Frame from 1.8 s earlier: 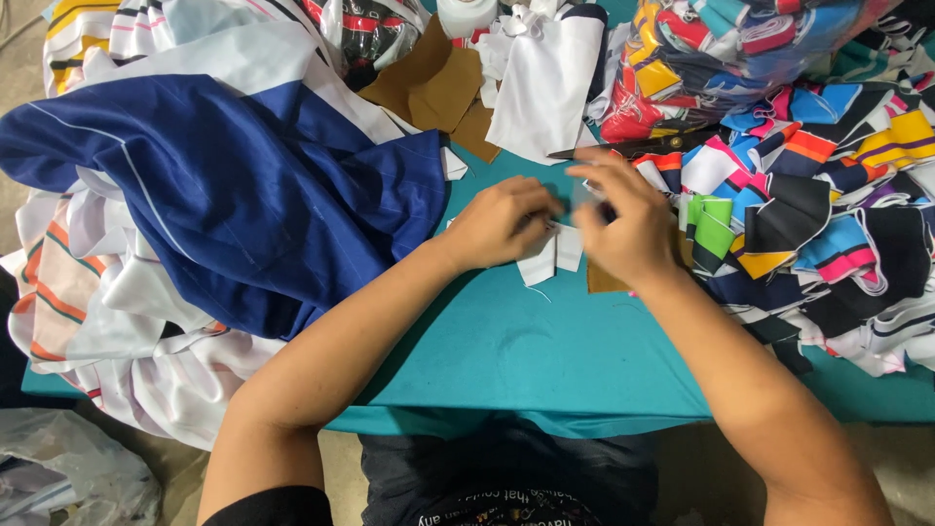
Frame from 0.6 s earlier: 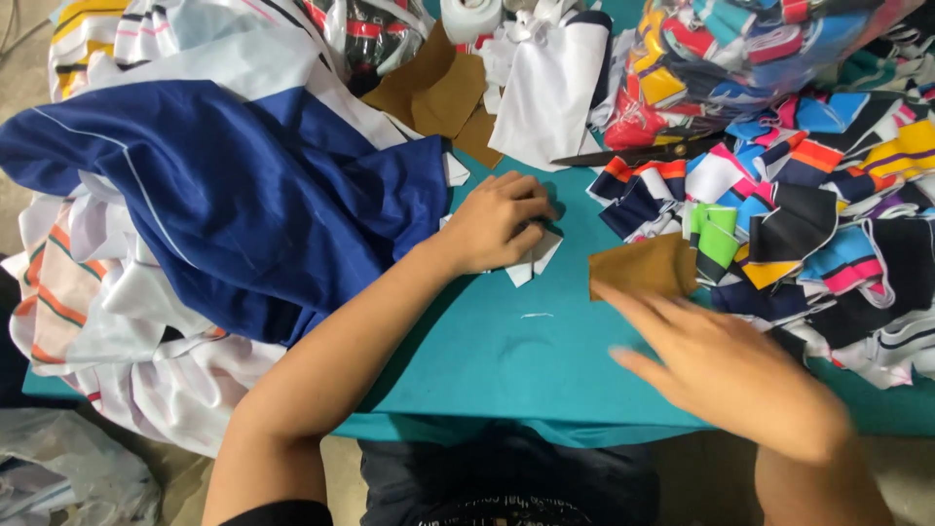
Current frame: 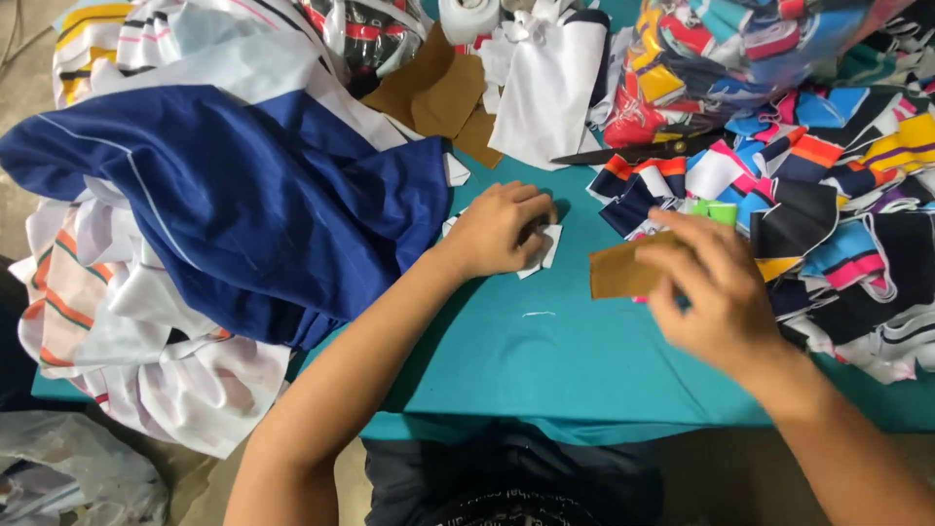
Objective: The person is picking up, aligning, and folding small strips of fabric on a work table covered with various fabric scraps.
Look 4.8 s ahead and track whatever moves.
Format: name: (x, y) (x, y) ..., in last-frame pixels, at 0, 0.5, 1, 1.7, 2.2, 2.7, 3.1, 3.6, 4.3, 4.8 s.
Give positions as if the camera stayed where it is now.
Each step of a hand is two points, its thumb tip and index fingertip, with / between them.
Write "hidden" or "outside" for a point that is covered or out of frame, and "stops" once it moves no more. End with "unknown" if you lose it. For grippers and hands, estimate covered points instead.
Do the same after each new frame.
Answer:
white fabric strip with black stripes: (539, 250) (539, 250) (531, 248) (533, 232) (530, 233) (546, 220) (543, 204) (534, 218) (527, 230) (530, 228)
left hand: (533, 238)/(548, 229) (541, 232)/(539, 226) (512, 238)/(527, 225) (526, 208)/(538, 211) (523, 204)/(533, 216) (525, 219)/(540, 206) (518, 190)/(516, 188) (534, 200)/(542, 199) (531, 198)/(554, 168) (531, 216)/(556, 177)
right hand: (669, 268)/(645, 256) (628, 205)/(588, 196) (614, 209)/(584, 215) (551, 220)/(551, 203) (551, 230)/(550, 223) (577, 201)/(572, 202) (587, 191)/(583, 187) (572, 201)/(575, 200) (548, 216)/(544, 214) (553, 212)/(554, 211)

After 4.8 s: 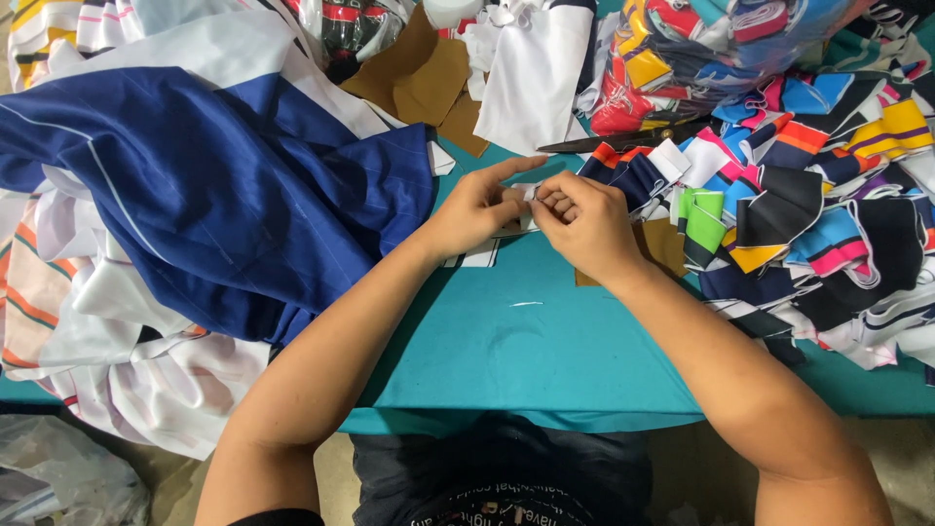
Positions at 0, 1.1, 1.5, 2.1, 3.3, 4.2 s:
white fabric strip with black stripes: (517, 216) (520, 211) (520, 208) (511, 220) (526, 235) (535, 231)
left hand: (518, 204)/(543, 164) (525, 202)/(534, 182) (524, 192)/(528, 182) (532, 193)/(534, 189) (543, 206)/(544, 184) (534, 192)/(530, 181)

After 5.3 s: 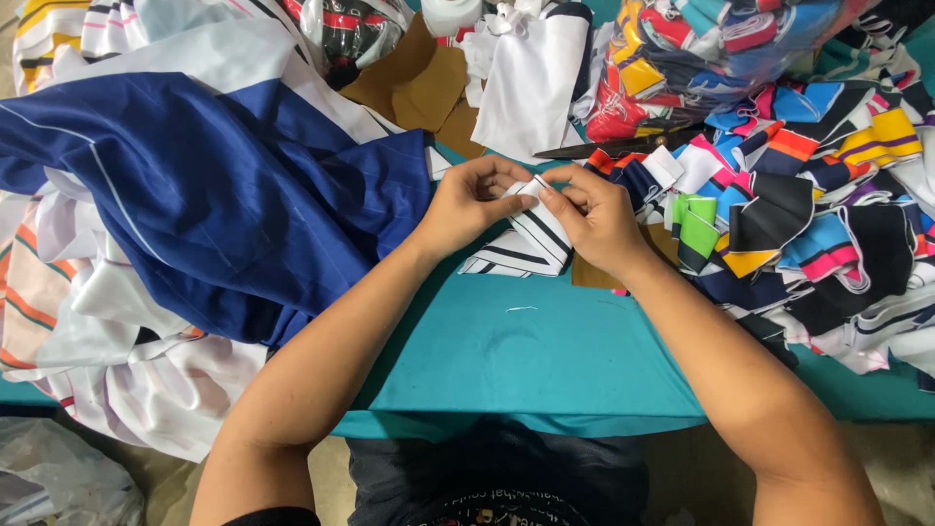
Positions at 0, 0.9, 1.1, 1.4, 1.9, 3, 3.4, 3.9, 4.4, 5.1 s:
white fabric strip with black stripes: (527, 237) (529, 226) (517, 216) (513, 195) (492, 213) (497, 184) (528, 180) (543, 202) (544, 205) (545, 191)
left hand: (532, 199)/(532, 178) (514, 175)/(518, 173) (497, 153)/(502, 147) (468, 111)/(465, 117) (439, 108)/(444, 114) (395, 116)/(398, 118) (434, 137)/(440, 128) (452, 168)/(464, 164) (463, 189)/(469, 172) (464, 195)/(462, 174)
right hand: (549, 191)/(541, 187) (535, 214)/(544, 216) (520, 226)/(536, 241) (559, 222)/(532, 213) (539, 246)/(508, 231) (589, 209)/(599, 226) (610, 181)/(620, 196) (611, 178)/(622, 192) (612, 196)/(621, 189) (634, 181)/(651, 141)

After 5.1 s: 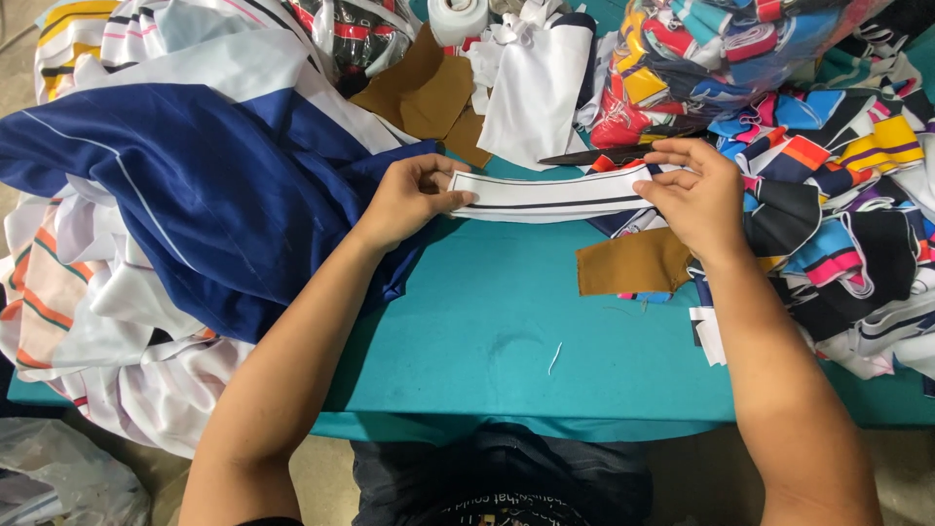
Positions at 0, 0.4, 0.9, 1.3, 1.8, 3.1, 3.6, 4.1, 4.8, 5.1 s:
white fabric strip with black stripes: (551, 196) (558, 200) (564, 188) (566, 196) (565, 198) (566, 201) (567, 194) (565, 196) (570, 204) (564, 209)
left hand: (472, 200)/(470, 179) (472, 204)/(479, 200) (463, 189)/(473, 186) (466, 202)/(477, 198) (478, 208)/(479, 201) (476, 213)/(478, 189) (472, 200)/(476, 195) (480, 203)/(486, 198) (491, 232)/(491, 209) (480, 233)/(481, 211)
right hand: (638, 187)/(654, 148) (643, 172)/(654, 159) (661, 156)/(667, 153) (654, 155)/(664, 156) (656, 160)/(659, 161) (660, 174)/(662, 138) (655, 190)/(645, 165) (638, 192)/(636, 170) (664, 166)/(668, 152) (652, 183)/(667, 156)

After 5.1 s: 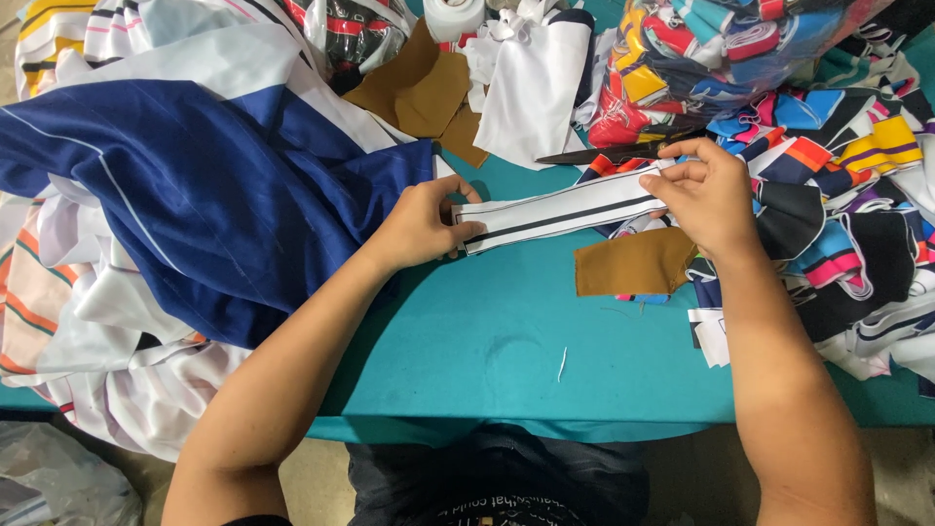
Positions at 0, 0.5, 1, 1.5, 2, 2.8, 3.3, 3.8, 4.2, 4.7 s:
left hand: (477, 233)/(478, 210) (483, 242)/(491, 226) (487, 245)/(483, 240) (483, 240)/(481, 224) (461, 205)/(464, 195) (465, 221)/(462, 213) (463, 219)/(463, 213) (460, 221)/(460, 212) (458, 221)/(458, 206) (459, 230)/(458, 213)
right hand: (650, 182)/(664, 155) (649, 181)/(659, 159) (652, 186)/(655, 166) (653, 178)/(652, 163) (653, 179)/(651, 168) stops

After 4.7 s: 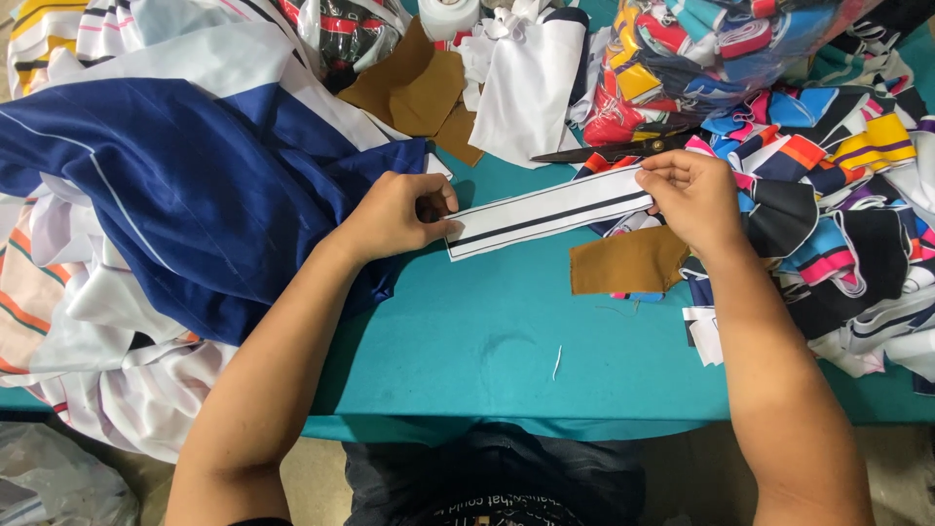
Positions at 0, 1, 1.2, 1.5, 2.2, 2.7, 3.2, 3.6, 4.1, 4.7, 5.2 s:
white fabric strip with black stripes: (548, 212) (579, 205) (576, 213) (563, 218) (516, 232) (512, 241) (514, 244) (514, 246) (505, 246) (502, 237) (510, 213)
left hand: (455, 228)/(454, 211) (517, 270)/(530, 227) (512, 243)/(509, 241) (499, 236)/(494, 236) (477, 217)/(476, 215) (470, 257)/(487, 253) (474, 258)/(482, 258) (473, 265)/(470, 265) (481, 268)/(501, 217) (494, 237)/(497, 230) (485, 222)/(490, 212)
right hand: (642, 177)/(641, 166) (661, 161)/(657, 157) (659, 160)/(657, 152) (652, 157)/(648, 150) (480, 251)/(473, 248) (565, 168)/(555, 137) (584, 169)/(567, 152) (559, 182)/(556, 175) (527, 209)/(525, 210) (522, 230)/(518, 198) (537, 206)/(532, 202)

